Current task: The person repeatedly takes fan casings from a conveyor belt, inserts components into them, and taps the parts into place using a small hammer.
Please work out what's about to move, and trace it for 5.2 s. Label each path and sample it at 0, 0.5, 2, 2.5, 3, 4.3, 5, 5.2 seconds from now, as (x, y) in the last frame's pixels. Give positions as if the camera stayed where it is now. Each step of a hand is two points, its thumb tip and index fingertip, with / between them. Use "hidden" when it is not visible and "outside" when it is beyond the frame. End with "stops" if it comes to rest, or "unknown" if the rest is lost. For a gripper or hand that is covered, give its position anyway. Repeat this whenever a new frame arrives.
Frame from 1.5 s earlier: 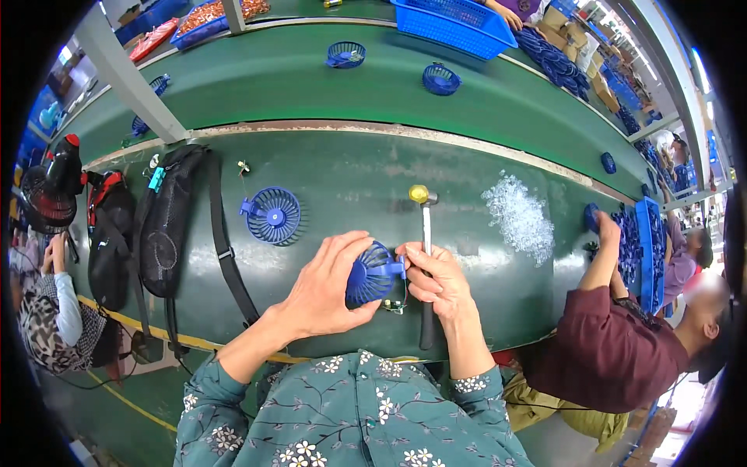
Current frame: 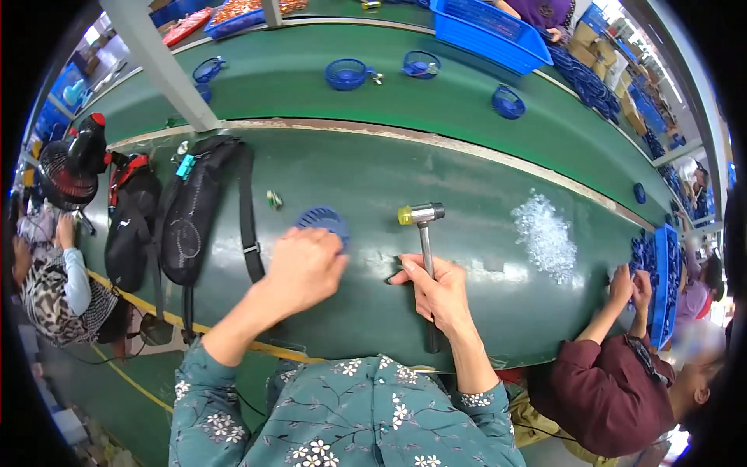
small hammer with yellow and black head: (425, 248) (446, 237) (411, 246) (412, 253) (366, 281) (429, 218) (434, 256) (480, 248)
blue fan casing with wired circuit board: (321, 229) (403, 259) (366, 220) (379, 225) (387, 239) (389, 266) (384, 265) (379, 268)
blue fan casing with wired circuit board: (201, 93) (201, 93) (201, 93) (201, 93) (201, 93) (281, 192) (289, 236) (289, 236)
left hand: (343, 260)/(331, 255) (346, 241)/(348, 222) (366, 242)/(384, 253) (374, 247)/(382, 251) (375, 247)/(383, 273) (324, 234)/(326, 219) (366, 302)/(391, 280) (359, 300)/(380, 284)
right hand: (409, 263)/(401, 261) (433, 253)/(427, 248) (395, 287)/(400, 264) (406, 291)/(410, 267) (388, 291)/(381, 274) (416, 239)/(423, 244) (444, 283)/(447, 266) (482, 261)/(473, 265)

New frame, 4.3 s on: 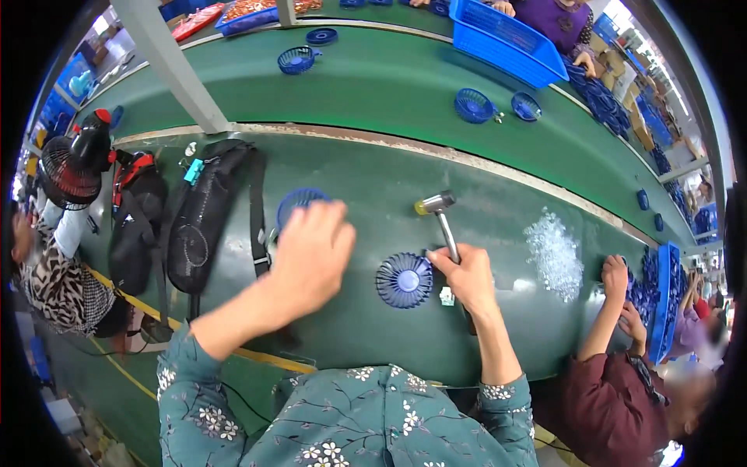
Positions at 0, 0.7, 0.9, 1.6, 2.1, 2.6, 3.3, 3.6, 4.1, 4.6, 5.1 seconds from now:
small hammer with yellow and black head: (446, 233) (450, 273) (494, 265) (530, 244) (489, 258) (462, 264) (460, 269) (484, 260) (472, 259) (413, 265) (484, 249)
blue fan casing with wired circuit board: (404, 280) (400, 280) (395, 284) (397, 285) (406, 298) (413, 309) (419, 308) (425, 296) (405, 76) stops
blue fan casing with wired circuit board: (303, 211) (309, 254) (309, 254) (309, 254) (309, 254) (309, 254) (309, 254) (309, 254) (309, 254) (386, 301) (435, 270)
left hand: (342, 249)/(345, 234) (381, 317)/(408, 297) (374, 315)/(397, 301) (405, 315)/(394, 264) (399, 319)/(408, 264) (406, 331)/(418, 275) (408, 325)/(419, 268) (415, 304)/(402, 259) (348, 222)/(327, 188) (404, 280)/(385, 234) (403, 290)/(416, 283)
right hand: (432, 254)/(438, 259) (458, 300)/(462, 283) (496, 279)/(486, 282) (524, 258)/(529, 260) (467, 276)/(458, 271) (446, 280)/(430, 283) (432, 293)/(433, 280) (450, 277)/(449, 270) (452, 273)/(444, 272) (400, 291)/(396, 290) (461, 261)/(449, 259)

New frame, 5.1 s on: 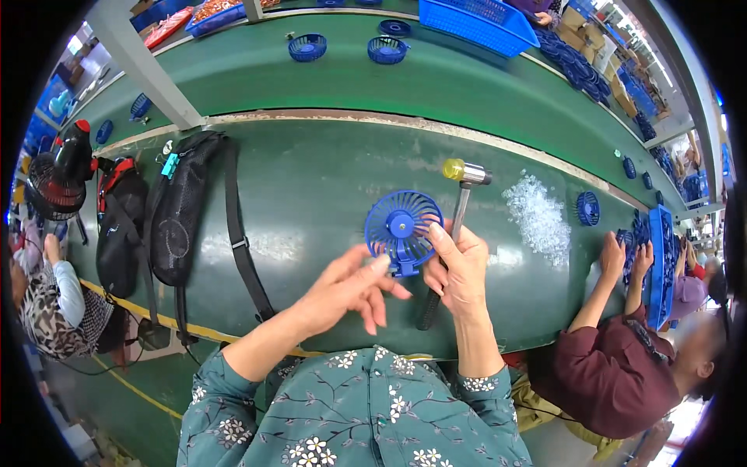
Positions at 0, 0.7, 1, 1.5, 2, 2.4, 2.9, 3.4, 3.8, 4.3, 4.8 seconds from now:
small hammer with yellow and black head: (460, 210) (434, 205) (416, 239) (406, 246) (415, 245) (385, 268) (392, 240) (444, 205) (461, 218) (516, 223) (514, 207)
blue fan casing with wired circuit board: (403, 228) (380, 218) (356, 207) (363, 213) (369, 221) (378, 223) (377, 239) (388, 252) (379, 249) (374, 253) (380, 254)
left hand: (378, 256)/(394, 252) (386, 243)/(400, 246) (363, 231)/(374, 234) (368, 239)/(380, 238) (372, 248)/(381, 242) (381, 245)/(387, 258) (366, 244)/(368, 252) (401, 291)/(407, 261) (387, 283)/(395, 262) (371, 287)/(379, 264) (395, 283)/(380, 230)
right hand: (437, 224)/(425, 224) (410, 224)/(409, 217) (392, 265)/(387, 258) (401, 278)/(402, 261) (409, 276)/(412, 264) (397, 282)/(395, 263) (396, 261)/(407, 263) (425, 232)/(427, 241) (467, 245)/(468, 223) (506, 234)/(502, 245) (506, 223)/(510, 228)

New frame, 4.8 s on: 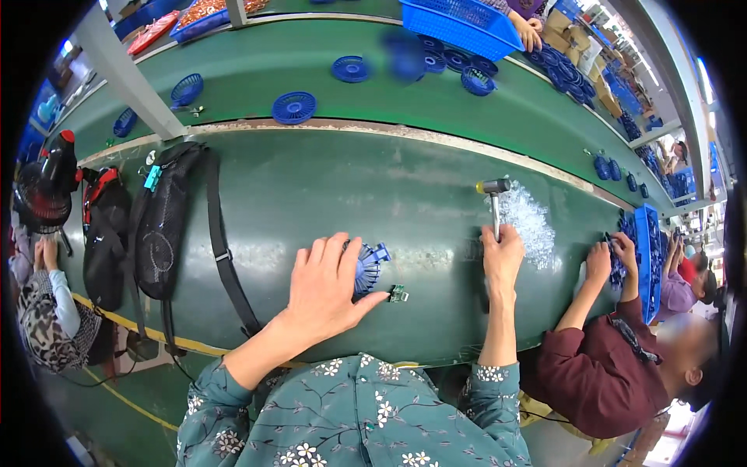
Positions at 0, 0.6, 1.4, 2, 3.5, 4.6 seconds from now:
small hammer with yellow and black head: (495, 212) (420, 241) (417, 245) (403, 265) (443, 247) (488, 282)
blue fan casing with wired circuit board: (360, 267) (372, 290) (369, 292) (362, 285) (443, 76) (443, 76)
left hand: (376, 294)/(358, 243) (371, 309)/(369, 254) (372, 308)/(364, 251) (370, 300)/(354, 246) (327, 97)/(323, 83) (235, 104)/(221, 95)
right hand: (487, 229)/(491, 233) (408, 257)/(394, 262) (398, 271)/(383, 264) (388, 285)/(388, 282) (417, 263)/(416, 259) (467, 248)/(449, 248)

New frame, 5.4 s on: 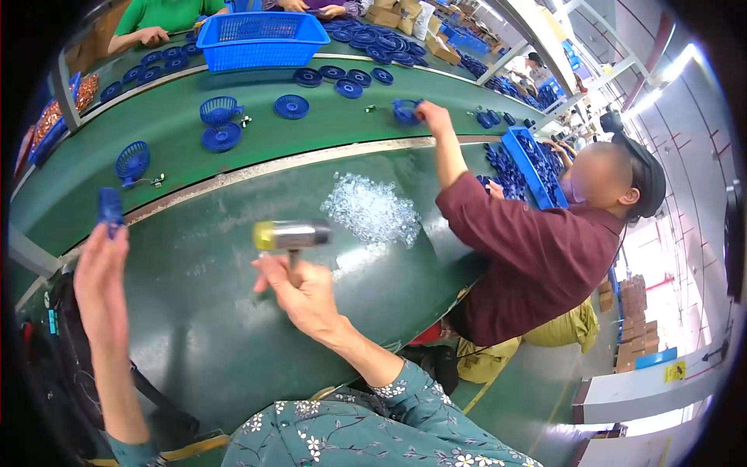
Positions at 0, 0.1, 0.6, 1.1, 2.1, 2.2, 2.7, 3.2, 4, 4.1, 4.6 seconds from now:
small hammer with yellow and black head: (292, 255) (264, 252) (261, 254) (258, 256) (226, 250) (232, 280) (231, 318) (220, 327) (227, 354) (227, 352) (212, 367)
blue fan casing with wired circuit board: (111, 211) (161, 231) (230, 292) (232, 329) (197, 321) (184, 318) (179, 317) (198, 317) (208, 319) (211, 322) (213, 315)
left hand: (103, 246)/(106, 225) (146, 280)/(143, 247) (224, 352)/(215, 314) (209, 328)/(226, 317) (225, 332)/(240, 326) (210, 327)/(226, 323) (205, 327)/(214, 316) (212, 337)/(219, 327) (215, 344)/(222, 344) (217, 345)/(223, 343) (207, 331)/(222, 344)
right hand: (265, 265)/(257, 264) (249, 272)/(245, 267) (253, 282)/(254, 291) (256, 271)/(273, 295) (220, 277)/(239, 289) (226, 303)/(233, 303) (250, 349)/(240, 331) (246, 345)/(245, 338) (255, 360)/(250, 352) (256, 361)/(249, 354) (243, 364)/(228, 346)

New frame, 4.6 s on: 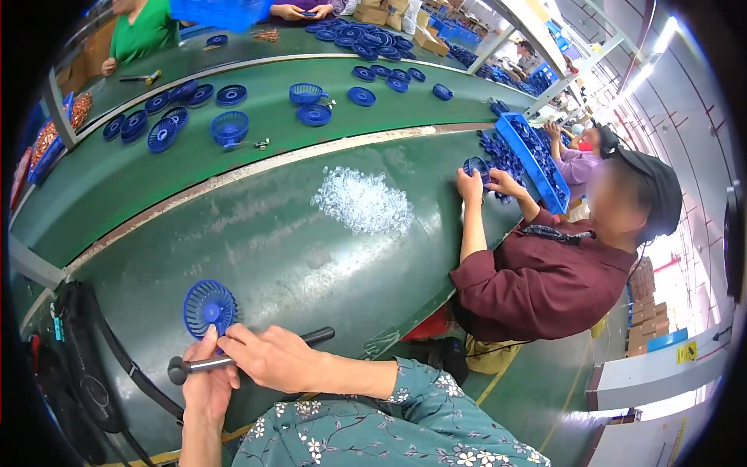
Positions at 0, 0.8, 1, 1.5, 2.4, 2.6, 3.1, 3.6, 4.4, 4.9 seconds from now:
small hammer with yellow and black head: (212, 363) (230, 273) (234, 290) (272, 283) (317, 238) (357, 220) (343, 222) (316, 230) (279, 271) (280, 274)
blue fan casing with wired circuit board: (210, 309) (229, 334) (230, 336) (228, 331) (228, 337) (228, 337) (227, 338) (228, 333) (238, 342) (254, 341)
left hand: (207, 328)/(222, 341) (240, 367)/(228, 349) (243, 359)/(236, 338) (249, 356)/(240, 336) (239, 367)/(236, 348) (239, 367)/(235, 347) (237, 366)/(230, 344) (236, 357)/(221, 328) (251, 359)/(218, 313) (269, 359)/(234, 311)
right hand: (243, 360)/(228, 342) (232, 304)/(242, 309) (241, 305)/(258, 305) (285, 307)/(276, 286) (320, 255)/(326, 256) (355, 237)/(361, 240) (349, 239)/(356, 238) (315, 257)/(317, 258) (271, 297)/(267, 304) (273, 298)/(265, 309)

